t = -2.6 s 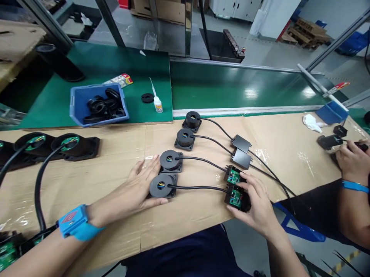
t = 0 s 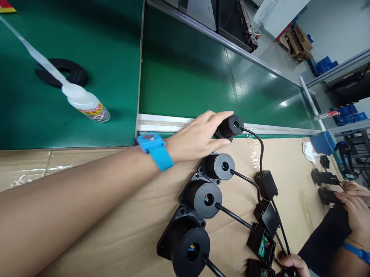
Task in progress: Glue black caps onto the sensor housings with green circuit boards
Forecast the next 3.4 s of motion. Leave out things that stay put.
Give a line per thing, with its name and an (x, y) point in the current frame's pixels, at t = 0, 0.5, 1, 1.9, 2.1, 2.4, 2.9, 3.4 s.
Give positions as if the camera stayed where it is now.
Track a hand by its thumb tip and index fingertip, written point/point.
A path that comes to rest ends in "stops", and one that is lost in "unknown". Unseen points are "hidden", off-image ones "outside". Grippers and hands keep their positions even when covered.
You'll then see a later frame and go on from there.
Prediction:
capped black sensor housing with cable: (231, 127) (241, 147) (232, 139) stops
capped black sensor housing with cable: (219, 167) (219, 167) (222, 164) (231, 164) stops
capped black sensor housing with cable: (202, 198) (202, 198) (209, 194) (228, 194) stops
capped black sensor housing with cable: (185, 242) (185, 242) (193, 235) (216, 236) stops
left hand: (225, 140)/(231, 115) (233, 148)/(242, 133) (188, 274)/(212, 166) (219, 267)/(222, 171) (219, 266)/(220, 170) (216, 265)/(221, 171) (215, 259)/(221, 171) (212, 253)/(221, 174)

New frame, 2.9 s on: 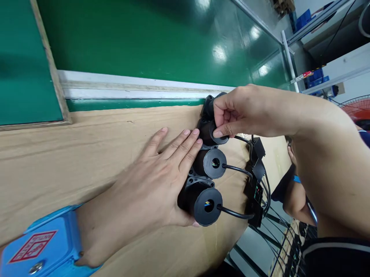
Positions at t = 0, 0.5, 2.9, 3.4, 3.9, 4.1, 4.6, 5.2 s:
capped black sensor housing with cable: (212, 132) (212, 132) (236, 114) stops
capped black sensor housing with cable: (210, 162) (210, 162) hidden (226, 132) stops
capped black sensor housing with cable: (202, 202) (202, 202) hidden (216, 156) stops

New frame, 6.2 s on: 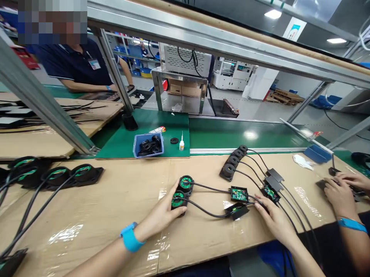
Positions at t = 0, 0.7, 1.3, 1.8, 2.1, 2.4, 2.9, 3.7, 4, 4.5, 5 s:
black sensor housing with green circuit board: (179, 202) (179, 203) (179, 203) (179, 203) (179, 205) (180, 231) (184, 250) (180, 254) stops
white glue bottle with long nozzle: (182, 145) (182, 145) (196, 152) (210, 204) (212, 185) (216, 197) (233, 211) (222, 220) (218, 220) (217, 219) (216, 219)
black notched ring cap: hidden hidden (155, 182) (159, 204) stops
black notched ring cap: hidden hidden (141, 190) (141, 211) stops
left hand: (186, 207)/(181, 178) (156, 149)/(152, 143) (153, 172)/(153, 182) (174, 211)/(167, 190) (182, 212)/(178, 195) (180, 240)/(187, 229) (189, 259)/(185, 245) (188, 264)/(180, 250) (188, 262)/(180, 254) (185, 263)/(178, 254) (185, 267)/(176, 249)
right hand: (255, 204)/(252, 201) (190, 151)/(192, 147) (188, 154)/(190, 156) (211, 201)/(203, 206) (212, 182)/(205, 185) (217, 195)/(211, 192) (236, 205)/(227, 209) (213, 225)/(213, 224) (210, 227)/(211, 226) (207, 229)/(209, 224) (205, 228)/(209, 224)

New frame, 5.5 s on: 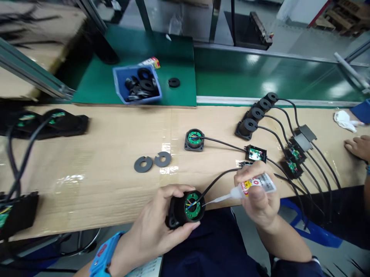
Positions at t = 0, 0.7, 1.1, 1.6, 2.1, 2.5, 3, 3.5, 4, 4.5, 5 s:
black sensor housing with green circuit board: (188, 209) (195, 202) (196, 203) (195, 200) (190, 186) stops
black sensor housing with green circuit board: (195, 140) (195, 140) (195, 140) (195, 140) (195, 140) (188, 150) (186, 157) (186, 157) (184, 156) (191, 156) (192, 157)
white glue bottle with long nozzle: (254, 186) (233, 180) (231, 182) (241, 173) (250, 142) (248, 136) (234, 145) (234, 144) (230, 156) (226, 131) (226, 133)
left hand: (193, 217)/(183, 197) (194, 214)/(182, 194) (196, 216)/(184, 194) (196, 210)/(185, 191) (198, 153)/(185, 130) (190, 154)/(196, 138) (189, 161)/(198, 140) (192, 162)/(197, 140) (194, 164)/(195, 141) (195, 167)/(193, 143) (196, 167)/(194, 144)
right hand: (252, 186)/(238, 180) (218, 183)/(220, 180) (215, 190)/(220, 186) (231, 172)/(227, 172) (251, 134)/(240, 142) (245, 134)/(238, 137) (218, 149)/(223, 145) (218, 146)/(224, 146) (213, 163)/(222, 150) (213, 127)/(217, 136) (212, 129)/(218, 139)

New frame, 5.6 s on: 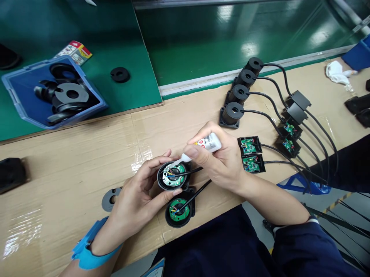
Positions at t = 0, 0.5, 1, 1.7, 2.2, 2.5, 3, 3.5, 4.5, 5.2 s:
black sensor housing with green circuit board: (180, 210) (180, 210) (180, 210) (180, 210) (180, 210) (180, 210) (180, 210) (180, 210) (185, 204) (187, 202)
black sensor housing with green circuit board: (173, 175) (173, 174) (173, 173) (175, 174) (174, 165) stops
white glue bottle with long nozzle: (203, 146) (208, 141) (204, 144) (210, 143) (208, 108) (151, 81) (134, 85) stops
black notched ring cap: (137, 184) (137, 184) (137, 184) (137, 184) (137, 184) (137, 184) (142, 187) (128, 221) (164, 231) (183, 208)
left hand: (180, 190)/(172, 161) (180, 188)/(172, 159) (180, 188)/(172, 158) (180, 188)/(172, 159) (118, 183)/(98, 146) (116, 206)/(119, 200) (153, 202)/(141, 196) (134, 231)/(136, 234) (172, 245)/(166, 237) (195, 216)/(184, 192)
right hand: (177, 154)/(196, 153) (189, 140)/(201, 144) (184, 143)/(197, 147) (193, 139)/(201, 146) (202, 98)/(195, 100) (133, 80)/(144, 74) (115, 80)/(134, 61) (227, 201)/(225, 196) (203, 197)/(207, 193) (205, 198)/(208, 191)

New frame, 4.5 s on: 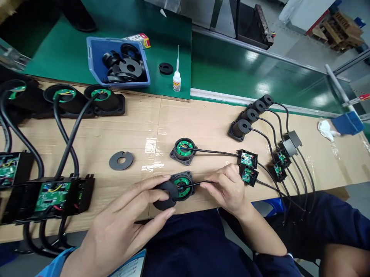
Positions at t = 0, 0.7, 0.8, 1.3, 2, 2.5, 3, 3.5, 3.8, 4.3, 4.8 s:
black notched ring cap: (165, 195) (182, 186) (182, 186) (181, 187) (181, 188) (179, 188) (181, 187) (184, 192) (180, 188) stops
black notched ring cap: (121, 161) (121, 161) (121, 161) (121, 161) (121, 161) (121, 161) (121, 161) (121, 161) (121, 161) (154, 142) (183, 139)
left hand: (169, 208)/(166, 200) (189, 197)/(189, 173) (190, 197)/(188, 174) (189, 198)/(189, 175) (189, 176)/(192, 171) (188, 176)/(191, 171) (176, 179)/(181, 172) (173, 184)/(194, 180) (139, 165)/(124, 140) (161, 150)/(159, 126) (188, 147)/(176, 116)
right hand: (202, 182)/(205, 181) (205, 181)/(207, 180) (206, 186)/(207, 182) (184, 222)/(187, 199) (185, 211)/(186, 199) (181, 206)/(181, 199) (186, 204)/(188, 201) stops

